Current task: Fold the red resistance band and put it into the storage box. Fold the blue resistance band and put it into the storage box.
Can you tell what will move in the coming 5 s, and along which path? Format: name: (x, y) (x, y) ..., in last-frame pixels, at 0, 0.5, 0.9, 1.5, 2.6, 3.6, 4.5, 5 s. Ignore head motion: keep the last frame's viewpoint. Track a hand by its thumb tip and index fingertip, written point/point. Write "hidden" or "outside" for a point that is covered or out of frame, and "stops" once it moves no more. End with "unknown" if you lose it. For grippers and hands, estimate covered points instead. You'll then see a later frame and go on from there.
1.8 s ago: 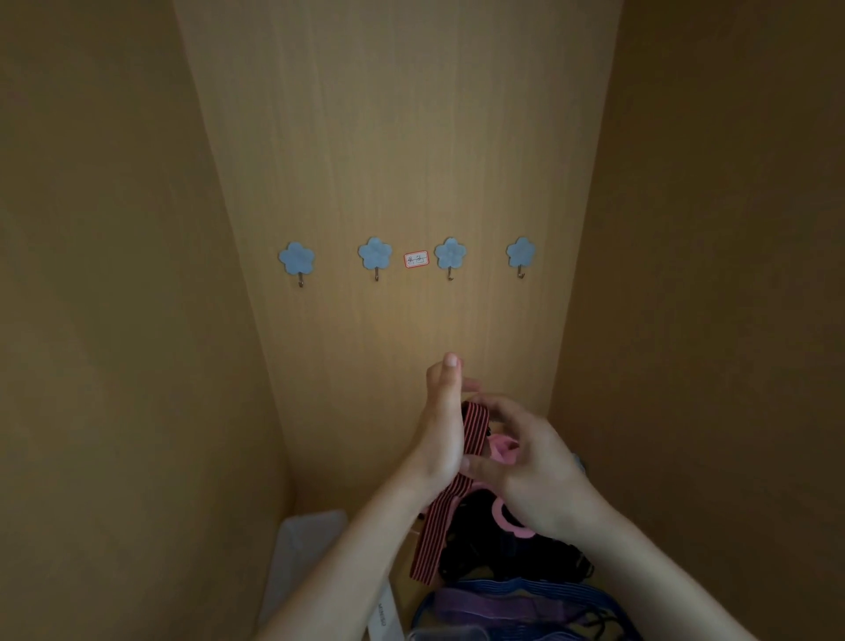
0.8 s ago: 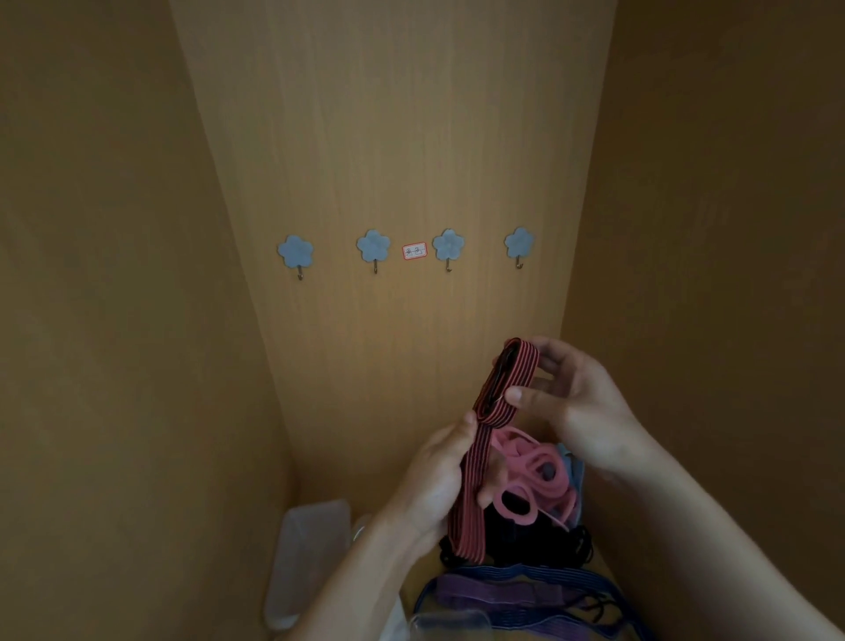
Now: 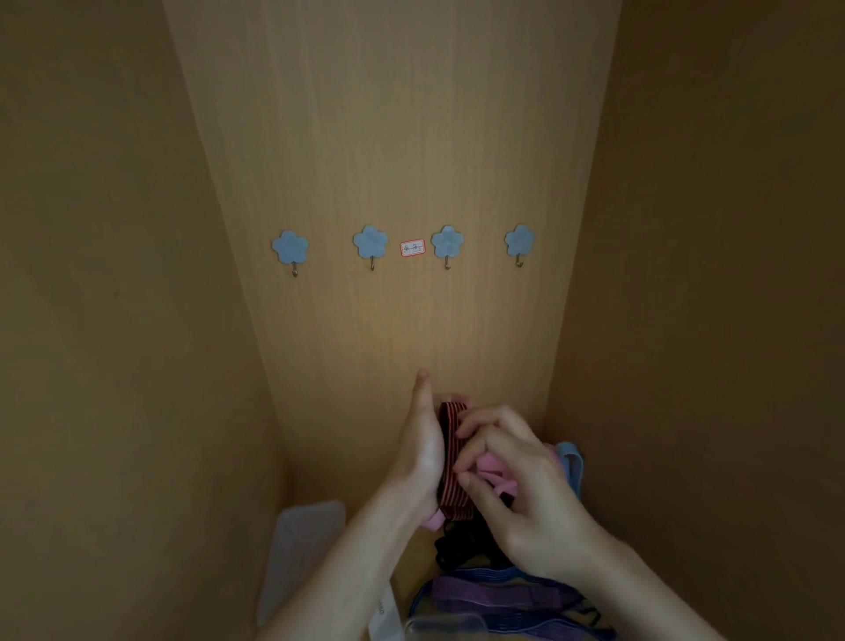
red and black striped resistance band: (452, 456) (469, 463) (473, 510) outside outside outside outside outside
blue and black striped resistance band: (515, 579) (515, 579) (515, 579) (515, 579) (515, 579) (515, 579) (515, 579) (595, 588)
left hand: (432, 370)/(483, 412) (454, 375)/(493, 430) (458, 445)/(496, 466) outside/(461, 604) outside outside outside/(456, 597) (452, 596)/(454, 576)
right hand: (461, 475)/(458, 459) (466, 475)/(473, 417) (466, 506)/(481, 449) (463, 619)/(466, 558) outside outside (624, 633)/(616, 611) outside

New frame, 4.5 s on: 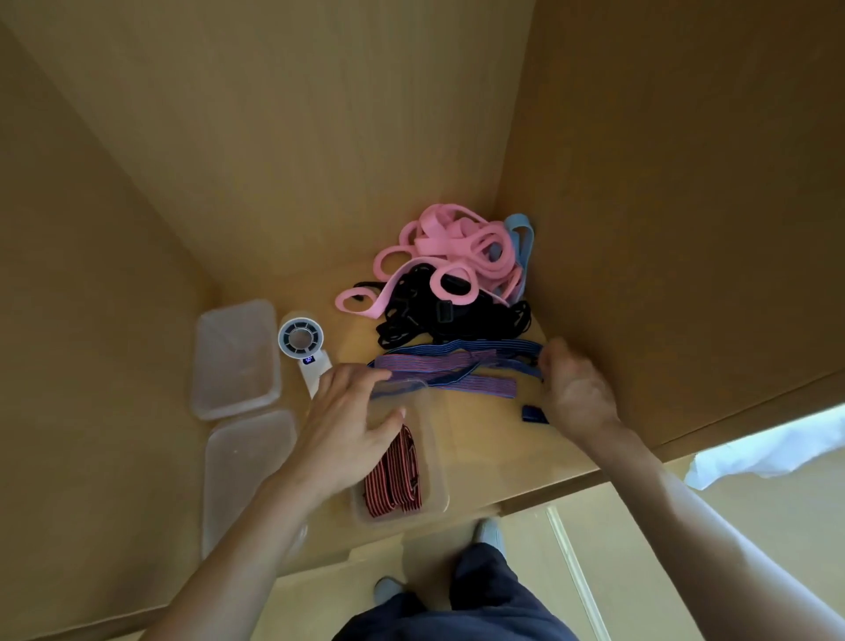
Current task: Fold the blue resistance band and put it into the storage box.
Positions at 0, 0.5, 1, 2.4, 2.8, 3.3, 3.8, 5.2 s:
blue and black striped resistance band: (488, 348) (484, 346) (445, 235) (474, 97) (428, 107) (437, 183) (485, 224) (466, 177)
left hand: (406, 407)/(391, 371) (386, 371)/(390, 354) (426, 357)/(417, 324) outside outside (423, 254)/(435, 232) (398, 238)/(431, 212) outside
right hand: (552, 381)/(547, 365) (539, 404)/(525, 392) (494, 200)/(494, 232) (475, 217)/(491, 221) (477, 164)/(504, 187) (442, 55)/(467, 88) (505, 71)/(518, 108) (473, 41)/(449, 56)

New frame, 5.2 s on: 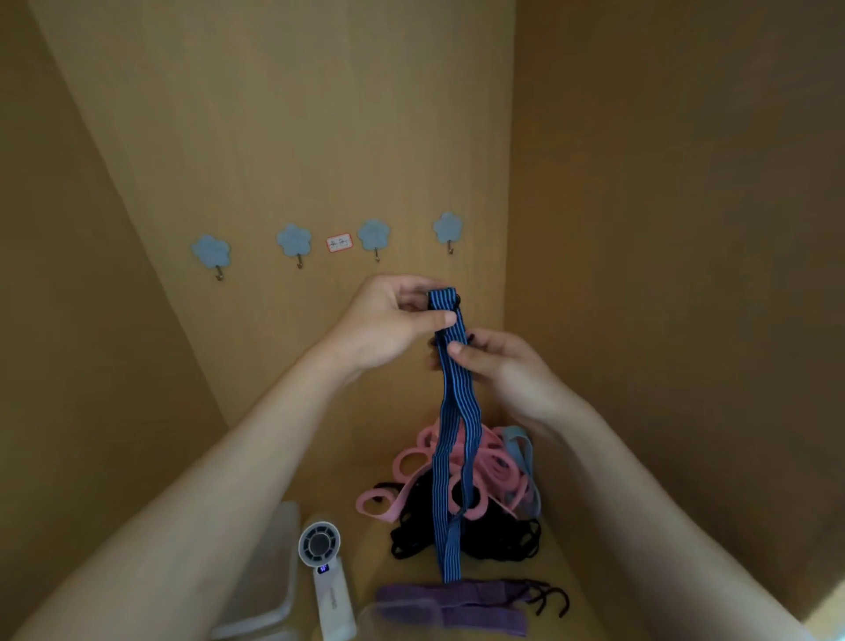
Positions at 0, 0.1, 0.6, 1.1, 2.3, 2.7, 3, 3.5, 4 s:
blue and black striped resistance band: (457, 410) (453, 406) (436, 383) (417, 433) (433, 431) (411, 426) (424, 407) (415, 424) (421, 422)
left hand: (453, 316)/(453, 291) (456, 304)/(446, 279) (436, 309)/(461, 318) (434, 333)/(453, 358) (420, 354)/(441, 327) (424, 364)/(430, 315) (411, 346)/(428, 333) (432, 420)/(443, 415) (439, 426)/(441, 431)
right hand: (448, 345)/(436, 349) (446, 339)/(437, 342) (438, 300)/(424, 309) (458, 309)/(456, 290) (445, 402)/(433, 381) (433, 361)/(428, 344) (419, 396)/(421, 381) (440, 388)/(441, 380) (449, 384)/(443, 383)

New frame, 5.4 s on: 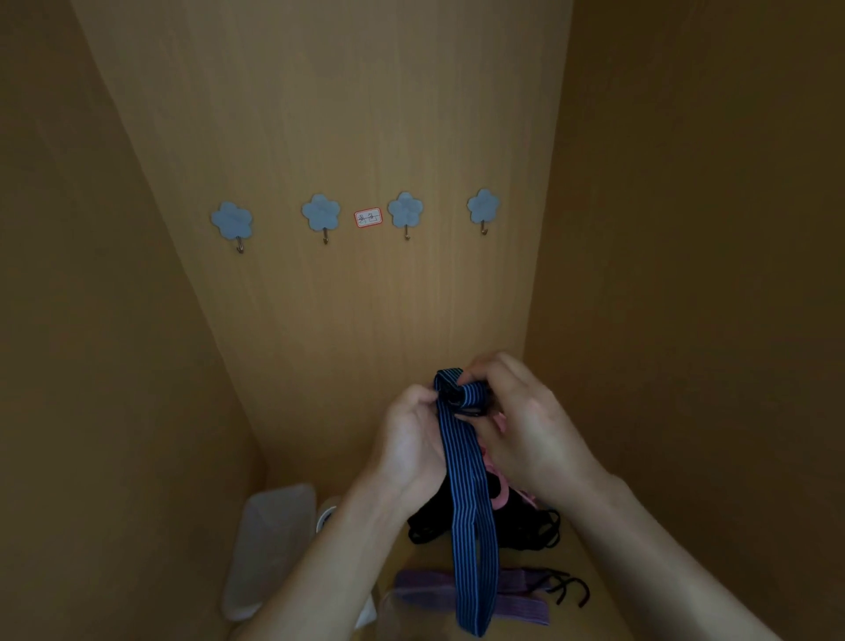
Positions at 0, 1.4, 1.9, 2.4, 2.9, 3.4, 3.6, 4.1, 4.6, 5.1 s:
blue and black striped resistance band: (462, 456) (443, 444) (443, 448) (434, 451) (422, 455) (427, 442) (418, 447) (428, 428) (427, 428) (400, 462)
left hand: (446, 393)/(478, 389) (418, 360)/(483, 423) (409, 374)/(477, 414) (407, 370)/(476, 411) (395, 360)/(436, 372) (409, 360)/(431, 357) (394, 354)/(440, 383) (403, 427)/(429, 468) (406, 444)/(436, 452) (372, 395)/(434, 430)
right hand: (475, 412)/(463, 381) (442, 390)/(445, 364) (447, 417)/(456, 387) (454, 425)/(440, 407) (424, 432)/(435, 394) (418, 441)/(414, 388) (413, 455)/(411, 411) (423, 435)/(432, 394) (424, 436)/(438, 389) (390, 519)/(383, 470)

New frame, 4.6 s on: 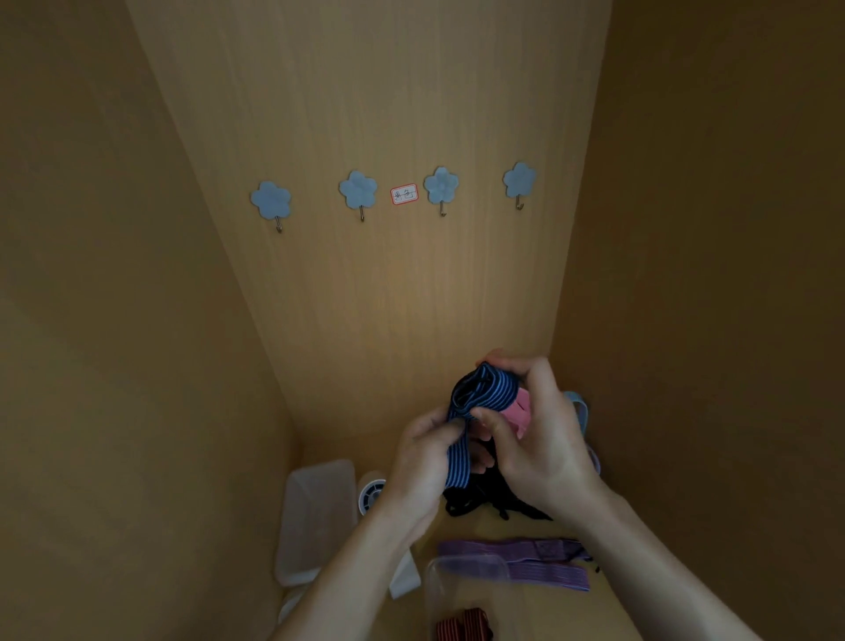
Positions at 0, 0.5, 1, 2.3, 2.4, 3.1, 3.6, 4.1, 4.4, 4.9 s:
red and black striped resistance band: (477, 625) (477, 625) (477, 625) (477, 625) (477, 625) (477, 625) (477, 625) (477, 625) outside outside
blue and black striped resistance band: (478, 399) (452, 432) (457, 466) (520, 607) (520, 610) outside outside stops
left hand: (455, 416)/(484, 423) (420, 369)/(481, 402) (423, 392)/(445, 412) outside/(471, 625) outside/(473, 630) outside outside/(478, 581) outside/(484, 617) outside/(485, 608) outside/(488, 599)
right hand: (477, 407)/(492, 359) (446, 485)/(441, 438) (445, 484)/(456, 432) (520, 629)/(520, 576) (521, 632)/(519, 581) outside/(505, 590) outside/(504, 605) outside/(488, 592) outside/(483, 593) outside/(483, 587)

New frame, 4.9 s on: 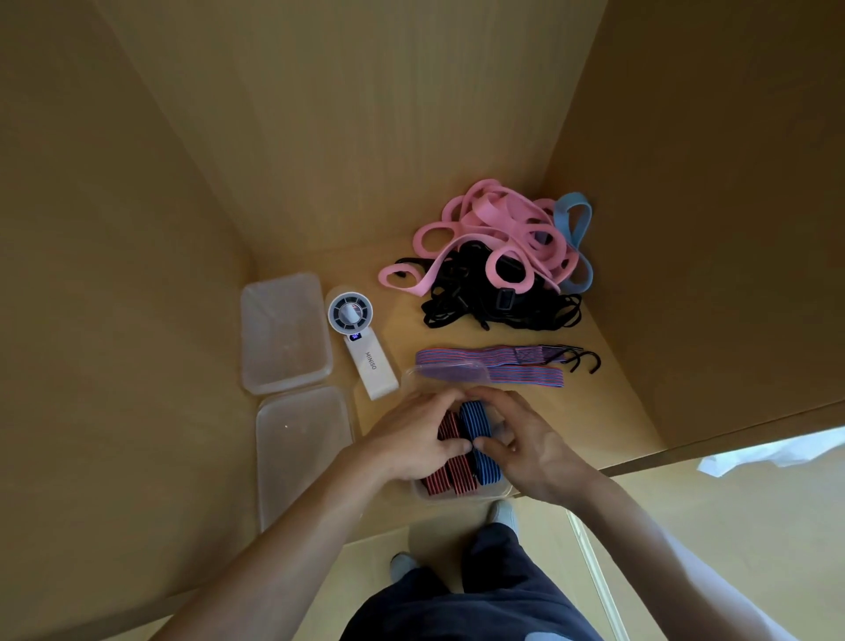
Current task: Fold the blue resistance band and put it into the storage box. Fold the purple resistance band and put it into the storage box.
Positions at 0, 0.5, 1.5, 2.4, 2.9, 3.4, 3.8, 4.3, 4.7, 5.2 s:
purple resistance band with black hooks: (491, 363) (491, 363) (485, 362) (525, 312) (538, 238) (477, 177) (501, 142) (576, 135) (580, 182) (589, 187)
left hand: (473, 441)/(468, 396) (482, 439)/(474, 399) (491, 408)/(463, 364) (491, 344)/(482, 276) (507, 192)/(505, 189) (483, 90)/(487, 114) (496, 145)/(489, 96) (587, 208)/(577, 181) (659, 113)/(646, 115) (704, 51)/(691, 59)
right hand: (478, 438)/(465, 387) (483, 471)/(472, 408) (504, 376)/(494, 342) (551, 334)/(535, 312) (570, 267)/(563, 267) (555, 168)/(576, 188) (583, 140)/(561, 150) (598, 68)/(588, 83) (607, 110)/(607, 147) (600, 141)/(590, 125)

